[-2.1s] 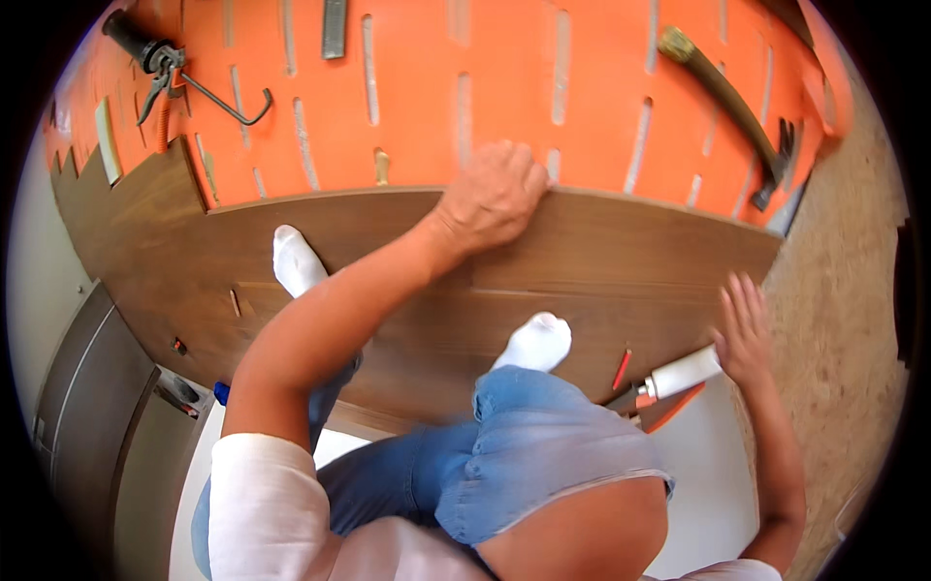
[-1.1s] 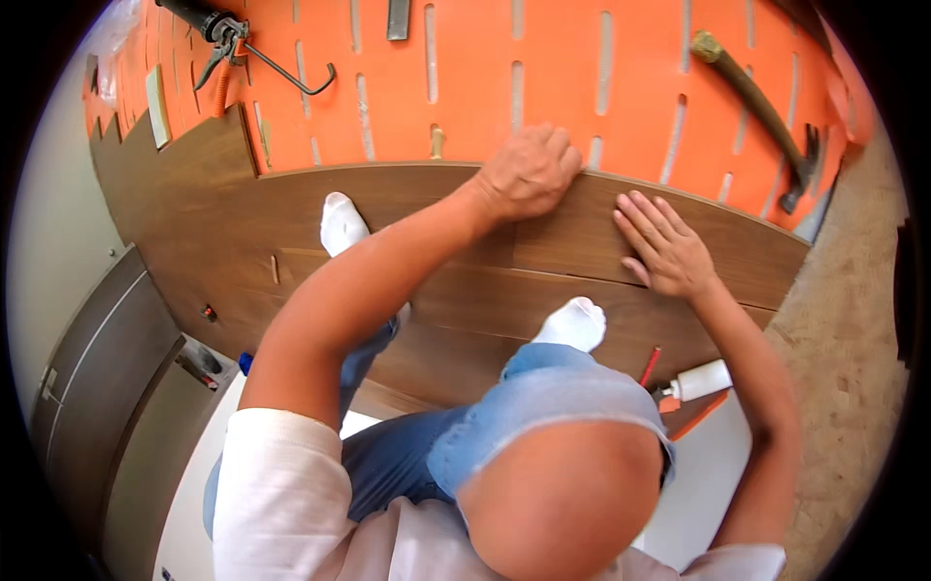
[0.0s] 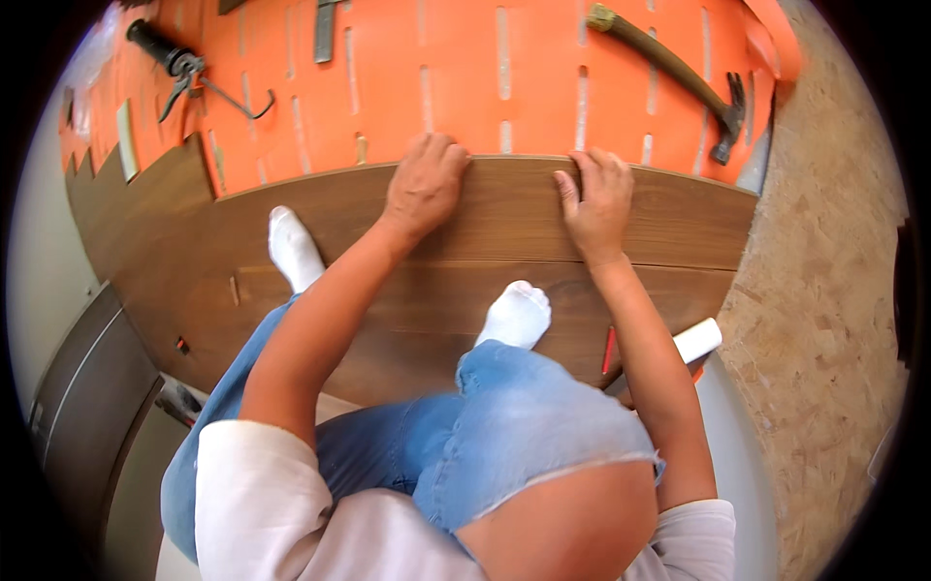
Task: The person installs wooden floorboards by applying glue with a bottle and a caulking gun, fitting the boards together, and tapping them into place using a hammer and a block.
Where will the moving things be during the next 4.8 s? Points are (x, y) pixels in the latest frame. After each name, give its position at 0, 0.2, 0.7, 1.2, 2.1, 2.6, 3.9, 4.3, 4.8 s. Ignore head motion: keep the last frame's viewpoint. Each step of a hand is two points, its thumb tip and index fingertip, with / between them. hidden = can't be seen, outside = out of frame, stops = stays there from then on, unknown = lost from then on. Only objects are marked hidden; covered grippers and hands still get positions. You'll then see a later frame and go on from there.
claw hammer with wooden handle: (684, 76) (684, 76) (684, 76) (684, 76) (698, 87) (693, 90) (634, 95) (619, 104) (597, 99)
left hand: (463, 160)/(462, 156) (463, 158)/(462, 155) (463, 164)/(464, 161) (406, 123)/(406, 121) (645, 77)/(676, 62) (669, 80)/(677, 69) (620, 100)/(622, 87) (608, 110)/(609, 94) (583, 110)/(594, 92)
right hand: (558, 174)/(575, 152) (606, 221)/(601, 180) (581, 250)/(552, 218) (675, 281)/(657, 255) (639, 224)/(671, 202) (662, 244)/(691, 233) (660, 246)/(690, 235) (658, 249)/(689, 239) (668, 250)/(698, 235)

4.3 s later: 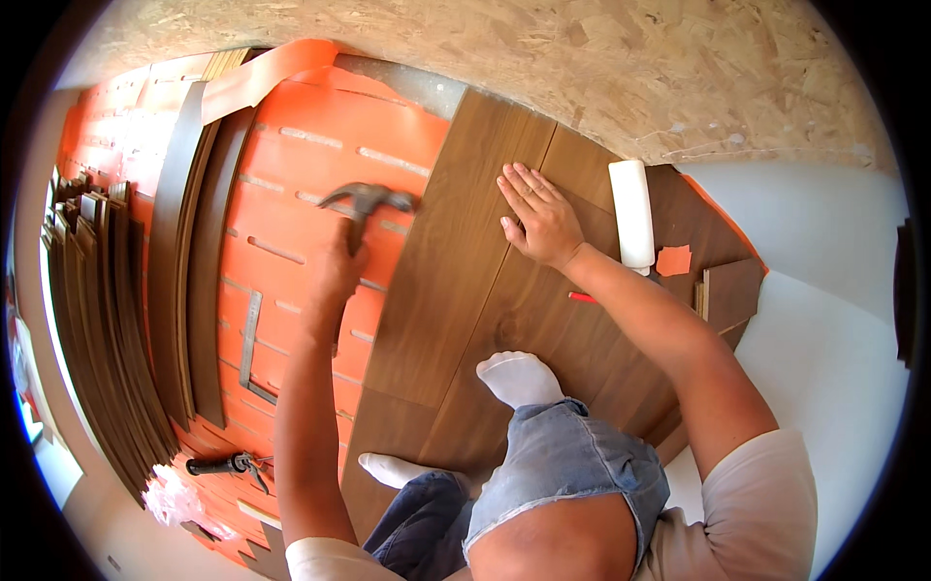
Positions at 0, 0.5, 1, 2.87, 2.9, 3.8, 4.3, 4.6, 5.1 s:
claw hammer with wooden handle: (354, 240) (346, 258) (340, 315) (352, 225) (356, 226) (337, 293) (323, 350) (308, 390) (321, 409)
left hand: (362, 243)/(353, 234) (360, 263)/(350, 247) (353, 317)/(341, 305) (364, 229)/(350, 226) (367, 231)/(353, 228) (349, 295)/(336, 287) (337, 350)/(325, 337) (320, 389)/(309, 380) (335, 406)/(323, 398)
right hand: (507, 217)/(503, 180) (512, 205)/(500, 169) (517, 200)/(505, 168) (505, 217)/(500, 181) (505, 217)/(500, 180) (509, 213)/(501, 180) (520, 201)/(505, 174) (526, 197)/(509, 171) (527, 192)/(510, 165)

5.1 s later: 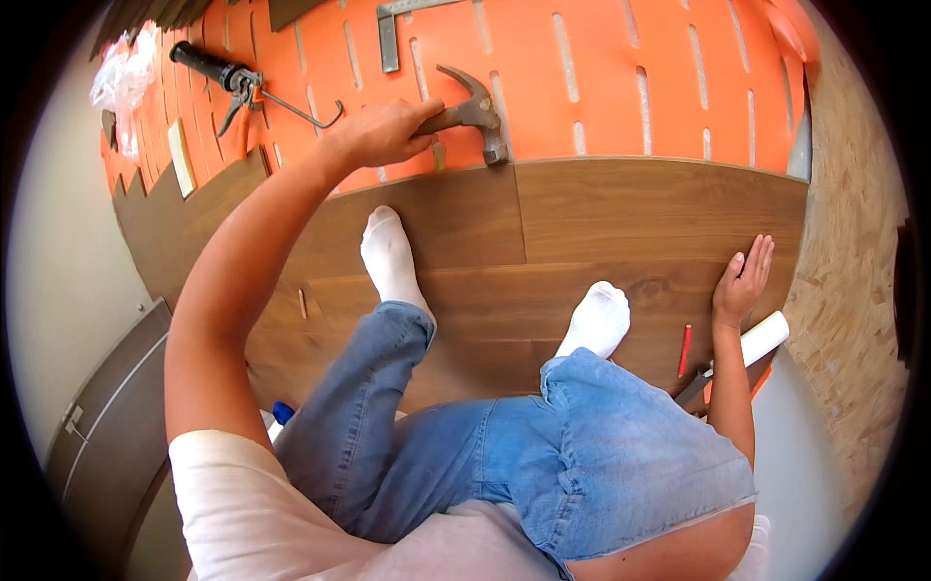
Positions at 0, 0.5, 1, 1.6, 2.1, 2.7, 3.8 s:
claw hammer with wooden handle: (428, 125) (371, 118) (336, 141) (328, 132) (348, 136) (563, 33) (562, 16)
left hand: (430, 139)/(428, 119) (380, 130)/(373, 109) (345, 151)/(333, 127) (339, 153)/(329, 124) (351, 168)/(338, 138) (559, 48)/(555, 28) (593, 26)/(598, 22)
right hand: (743, 252)/(760, 231) (646, 261)/(609, 219) (584, 243)/(549, 214) (503, 273)/(491, 237) (713, 224)/(723, 196) (665, 340)/(681, 329) (752, 283)/(752, 289)

